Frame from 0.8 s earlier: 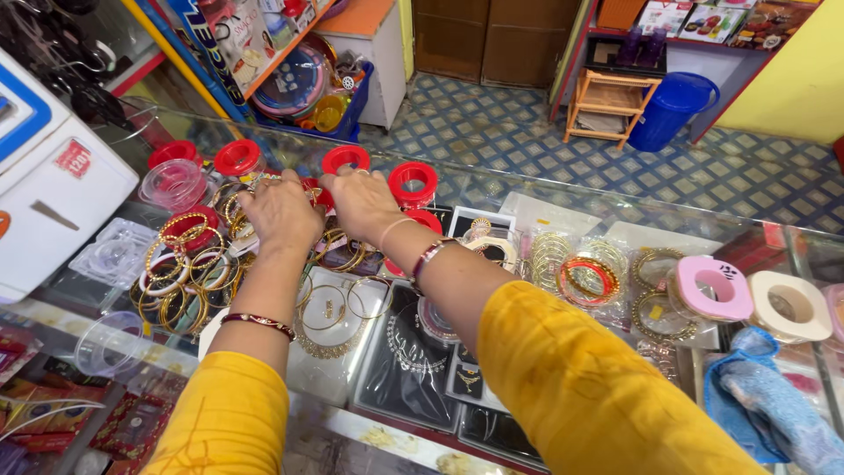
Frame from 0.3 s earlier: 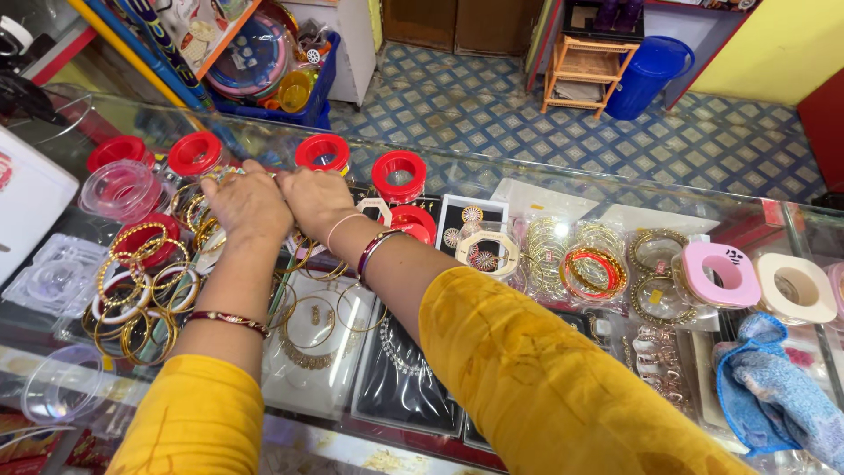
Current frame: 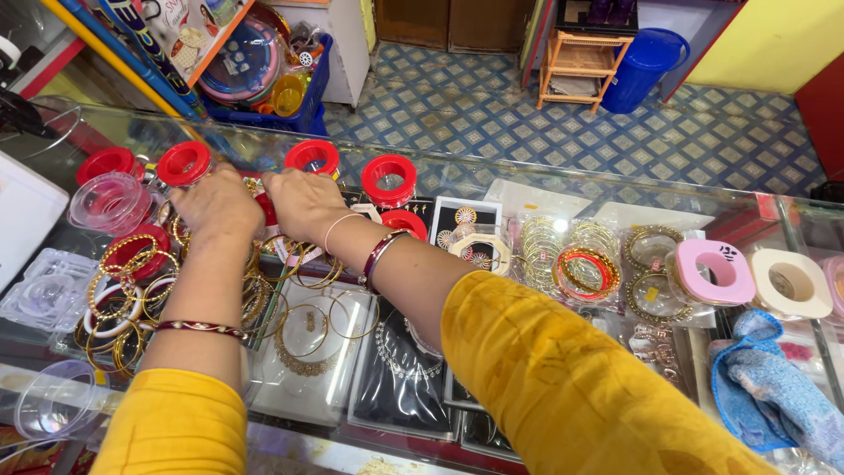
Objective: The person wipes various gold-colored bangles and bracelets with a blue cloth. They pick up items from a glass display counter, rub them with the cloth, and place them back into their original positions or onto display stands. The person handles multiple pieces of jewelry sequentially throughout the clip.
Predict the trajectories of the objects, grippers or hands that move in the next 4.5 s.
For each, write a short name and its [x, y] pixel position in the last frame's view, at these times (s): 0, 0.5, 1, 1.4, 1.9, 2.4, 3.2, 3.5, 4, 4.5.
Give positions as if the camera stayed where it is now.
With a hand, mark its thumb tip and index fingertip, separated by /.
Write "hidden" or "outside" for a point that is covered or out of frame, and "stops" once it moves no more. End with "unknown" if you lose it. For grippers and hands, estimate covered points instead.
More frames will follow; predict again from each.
red ring-shaped bangle box lid: [266, 207] [301, 194] [385, 188] [534, 271] [587, 302] [645, 317] [612, 320] [596, 326] [590, 311] [631, 306]
blue cloth: [773, 389] [773, 389] [773, 389] [773, 389] [701, 342] [685, 331] [687, 322] [687, 324] [694, 322] [671, 320]
left hand: [248, 201]/[225, 183] [263, 224]/[267, 210] [331, 177]/[397, 175] [511, 245]/[537, 225] [570, 261]/[599, 267] [633, 300]/[644, 275] [614, 285]/[615, 313] [597, 278]/[598, 318] [591, 277]/[601, 293] [634, 295]/[623, 253]
right hand: [287, 206]/[274, 190] [319, 189]/[325, 190] [417, 202]/[425, 192] [647, 330]/[628, 287] [694, 369]/[690, 327] [662, 322]/[674, 291] [656, 333]/[664, 300] [655, 341]/[658, 310] [659, 333]/[665, 303] [642, 310]/[640, 279]

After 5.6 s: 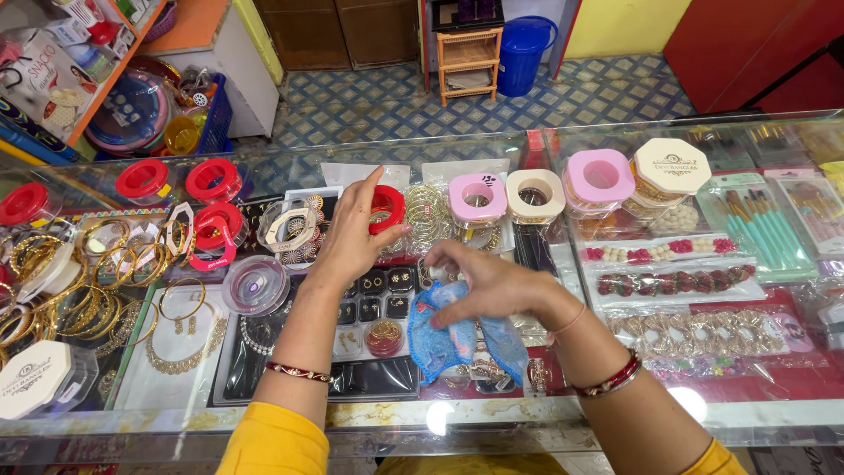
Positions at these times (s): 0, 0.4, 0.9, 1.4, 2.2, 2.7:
red ring-shaped bangle box lid: [384, 208] [384, 211] [398, 210] [397, 209] [398, 218] [404, 214]
blue cloth: [462, 332] [471, 308] stops
left hand: [410, 231]/[377, 168] [408, 237]/[377, 169] [416, 251]/[385, 170] [386, 218]/[375, 193] [381, 212]/[376, 203] [395, 212]/[384, 187]
right hand: [439, 323]/[430, 265] [410, 218]/[405, 195] [426, 217]/[417, 197] [418, 211]/[418, 190] [424, 228]/[417, 190] [431, 213]/[434, 170]

